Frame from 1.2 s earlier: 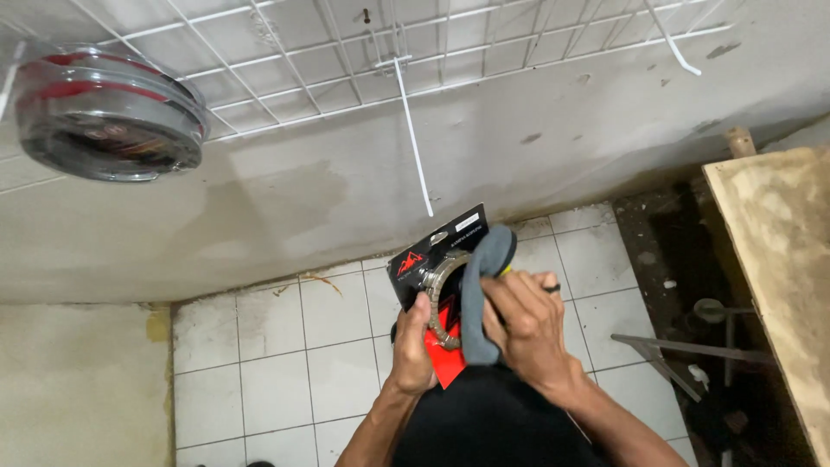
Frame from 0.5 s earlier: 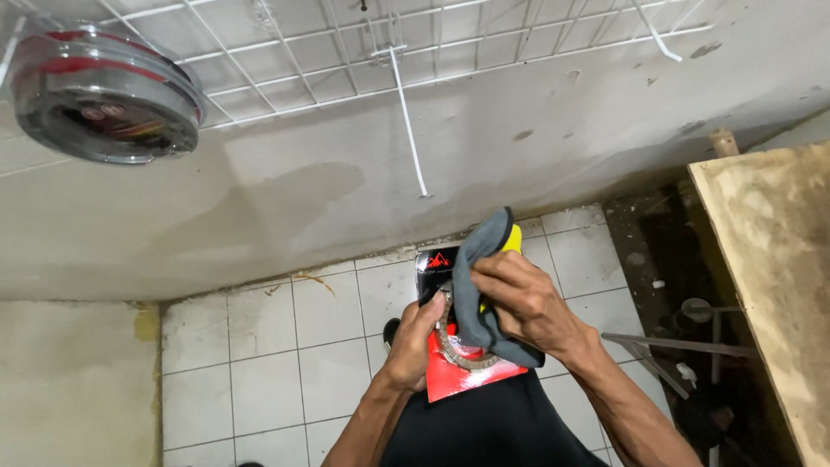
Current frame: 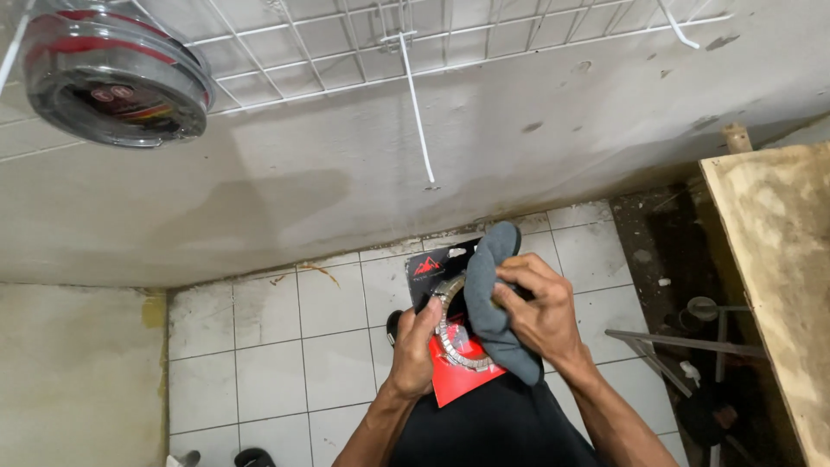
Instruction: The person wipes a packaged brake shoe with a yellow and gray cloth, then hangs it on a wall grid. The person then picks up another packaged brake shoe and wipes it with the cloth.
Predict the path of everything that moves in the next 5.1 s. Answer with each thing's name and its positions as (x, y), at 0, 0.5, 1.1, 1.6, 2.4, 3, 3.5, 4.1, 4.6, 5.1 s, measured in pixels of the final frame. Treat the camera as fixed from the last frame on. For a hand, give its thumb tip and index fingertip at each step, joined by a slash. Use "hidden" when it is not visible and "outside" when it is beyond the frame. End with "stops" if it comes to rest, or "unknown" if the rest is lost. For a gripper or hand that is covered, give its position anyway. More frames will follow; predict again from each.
black and red packaged brake shoe: (460, 322) (462, 344) (459, 276) (462, 268) (465, 291) (457, 278) (471, 260) (470, 267) (469, 288) (483, 299)
yellow and gray cloth: (493, 298) (483, 290) (501, 275) (500, 250) (490, 245) (503, 277) (517, 257) (513, 260) (495, 253) (500, 251)
left hand: (432, 306)/(453, 313) (442, 308)/(453, 329) (433, 277)/(446, 301) (437, 270)/(450, 290) (441, 264)/(445, 290) (430, 275)/(446, 288) (468, 282)/(473, 269) (461, 285)/(471, 269) (468, 285)/(468, 288) (472, 303)/(480, 294)
right hand: (494, 289)/(491, 274) (476, 295)/(467, 286) (493, 262)/(497, 247) (492, 250)/(488, 225) (481, 256)/(477, 239) (508, 266)/(510, 241) (517, 244)/(509, 228) (517, 237)/(503, 224) (498, 252)/(478, 234) (497, 234)/(483, 220)

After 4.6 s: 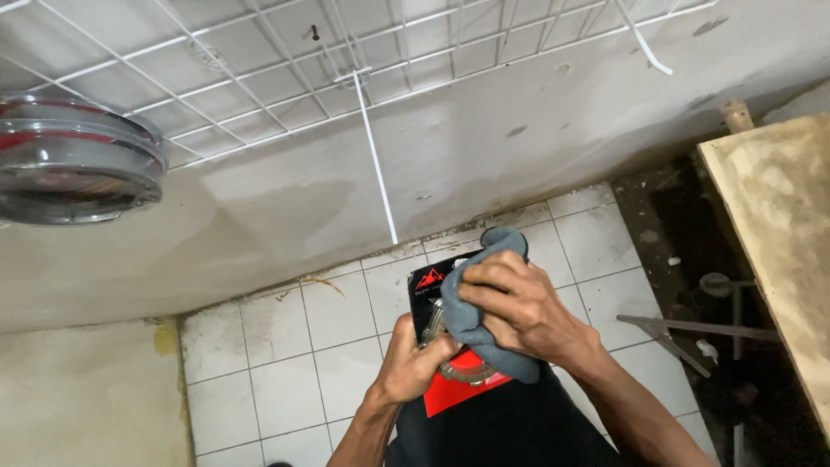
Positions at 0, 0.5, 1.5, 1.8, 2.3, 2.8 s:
black and red packaged brake shoe: (456, 341) (472, 351) (469, 355) (478, 367) (474, 384) (477, 385)
yellow and gray cloth: (480, 305) (485, 303) (525, 305) (543, 294) (531, 336) (542, 345)
left hand: (455, 339)/(455, 341) (461, 356)/(469, 345) (442, 365)/(455, 353) (452, 375)/(462, 369) (450, 394)/(458, 394) (449, 392)/(459, 391)
right hand: (483, 302)/(460, 287) (480, 284)/(465, 271) (518, 288)/(519, 288) (537, 297)/(522, 283) (530, 337)/(508, 331) (534, 344)/(528, 336)

